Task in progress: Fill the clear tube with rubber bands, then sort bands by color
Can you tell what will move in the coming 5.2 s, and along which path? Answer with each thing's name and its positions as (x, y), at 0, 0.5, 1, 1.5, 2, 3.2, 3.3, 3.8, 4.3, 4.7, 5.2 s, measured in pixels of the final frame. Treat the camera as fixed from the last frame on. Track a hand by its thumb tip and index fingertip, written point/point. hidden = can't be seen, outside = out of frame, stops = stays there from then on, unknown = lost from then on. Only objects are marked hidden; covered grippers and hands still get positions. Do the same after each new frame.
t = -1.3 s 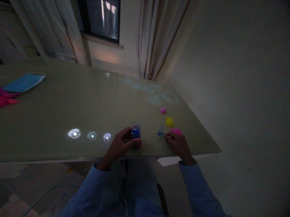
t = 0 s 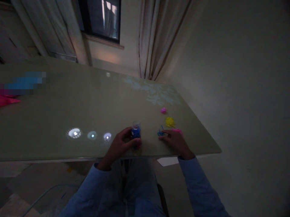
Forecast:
clear plastic tube: (137, 134) (137, 134) (138, 134) (144, 133) (146, 135) (148, 137) (148, 137) (149, 131) (174, 141) (175, 143) (172, 142)
bunch of blue rubber bands: (160, 133) (160, 130) (160, 129) (158, 124) (152, 129) (151, 135) (151, 135) hidden hidden hidden hidden
left hand: (140, 139)/(138, 131) (141, 139)/(138, 131) (142, 140)/(139, 130) (145, 138)/(144, 127) (147, 141)/(147, 129) (150, 144)/(148, 132) (150, 144)/(148, 132) (151, 139)/(144, 130) (159, 130)/(164, 123) (157, 130)/(165, 127) (159, 128)/(161, 130)
right hand: (161, 136)/(161, 132) (160, 132)/(159, 132) (161, 128)/(160, 130) (159, 122)/(159, 125) (152, 131)/(153, 133) (156, 133)/(149, 134) (157, 132)/(150, 133) (148, 140)/(148, 124) (176, 145)/(173, 133) (177, 145)/(172, 134) (175, 143)/(170, 135)

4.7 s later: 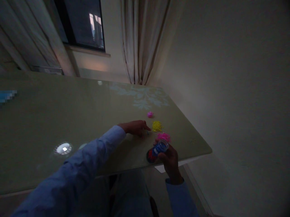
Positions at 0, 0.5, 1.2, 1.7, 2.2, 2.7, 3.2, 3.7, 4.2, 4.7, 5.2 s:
clear plastic tube: (158, 151) (156, 150) (148, 144) (137, 145) (126, 140) (119, 138) (113, 139) (113, 143) (113, 144) (118, 143) (122, 140)
left hand: (143, 137)/(151, 132) (146, 134)/(148, 136) (148, 130)/(147, 133) (138, 135)/(136, 137) (123, 134)/(125, 134) (111, 137)/(112, 130) (113, 150)/(112, 138) (111, 154)/(110, 141) (111, 153)/(110, 142) (117, 153)/(115, 141) (124, 151)/(121, 140)
right hand: (158, 153)/(156, 140) (158, 151)/(154, 141) (146, 148)/(146, 138) (132, 150)/(134, 141) (120, 145)/(123, 136) (115, 142)/(118, 134) (110, 148)/(115, 130) (127, 146)/(127, 133) (161, 141)/(160, 134) (170, 140)/(169, 134) (169, 138)/(167, 134)

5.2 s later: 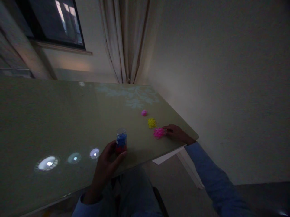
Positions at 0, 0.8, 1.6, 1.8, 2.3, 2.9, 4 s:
clear plastic tube: (121, 142) (128, 145) (128, 144) (126, 144) (127, 144) (124, 143) (120, 142)
small bunch of pink rubber bands: hidden (160, 130) (161, 129) (158, 127) (136, 135) (129, 135) (123, 138)
right hand: (164, 132)/(161, 129) (161, 129)/(159, 130) (161, 128)/(161, 130) (158, 127)/(159, 129) (137, 136)/(137, 136) (129, 137)/(128, 137) (126, 137)/(124, 142)

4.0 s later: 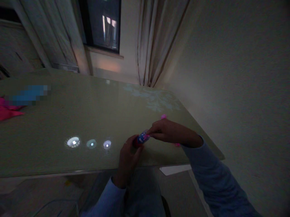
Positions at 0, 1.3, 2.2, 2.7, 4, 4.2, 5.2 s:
clear plastic tube: (141, 139) (141, 139) (153, 137) (160, 143) (169, 154) (168, 153) (166, 150)
small bunch of pink rubber bands: (146, 136) (144, 136) (155, 133) (161, 140) (169, 152) (168, 151) (166, 148)
left hand: (141, 145)/(138, 136) (142, 146)/(138, 136) (132, 142)/(127, 131) (130, 150)/(131, 154) unknown
right hand: (151, 135)/(148, 140) (158, 137)/(146, 133) (151, 139)/(152, 137) (158, 145)/(159, 143) (168, 162)/(165, 150) (166, 161)/(165, 150) (164, 155)/(165, 149)

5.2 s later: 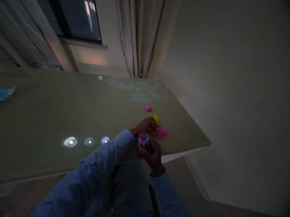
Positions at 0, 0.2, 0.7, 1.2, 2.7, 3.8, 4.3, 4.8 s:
clear plastic tube: (143, 142) (143, 142) (142, 142) (143, 141) (126, 132) (121, 134) stops
small bunch of pink rubber bands: (143, 140) (143, 140) (142, 140) (142, 139) (125, 130) hidden hidden hidden
small bunch of pink rubber bands: (158, 128) (157, 127) (157, 127) (153, 125) (116, 119) (119, 125) (122, 124) (123, 125)
left hand: (158, 130)/(158, 129) (157, 128)/(156, 128) (157, 127)/(155, 129) (156, 124)/(149, 128) (116, 117)/(120, 122) (115, 125)/(118, 128) (116, 125)/(118, 131) (119, 125)/(116, 133)
right hand: (139, 149)/(142, 142) (139, 147)/(141, 141) (138, 147)/(141, 142) (139, 145)/(142, 141) (122, 136)/(125, 128) (117, 138)/(120, 131) (118, 137)/(122, 132) (120, 137)/(123, 134)

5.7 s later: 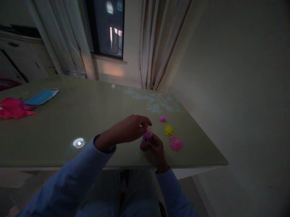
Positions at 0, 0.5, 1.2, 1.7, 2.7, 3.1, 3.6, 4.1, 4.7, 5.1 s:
clear plastic tube: (146, 139) (148, 139) (147, 139) (146, 137) (139, 140) (138, 140) (138, 140) (138, 139) (139, 140) (141, 142)
small bunch of pink rubber bands: (148, 134) (149, 136) (148, 134) (148, 134) (141, 135) (140, 134) (140, 134) (140, 133) (142, 135) (144, 140)
small bunch of pink rubber bands: hidden hidden hidden hidden hidden hidden (179, 143) (178, 142) (180, 139) (171, 136)
left hand: (147, 128)/(151, 128) (145, 141)/(147, 140) (145, 136)/(150, 130) (145, 147)/(144, 133) (139, 147)/(135, 139) (139, 147)/(135, 141) (139, 147)/(135, 140) (140, 146)/(136, 140) (140, 148)/(137, 140) (139, 149)/(138, 139)
right hand: (144, 142)/(145, 139) (144, 143)/(144, 136) (144, 143)/(145, 139) (146, 143)/(145, 134) (181, 141)/(181, 140) (183, 141)/(181, 144) (179, 144)/(180, 144) (180, 143)/(178, 145) (181, 138)/(181, 142) (171, 136)/(171, 140)

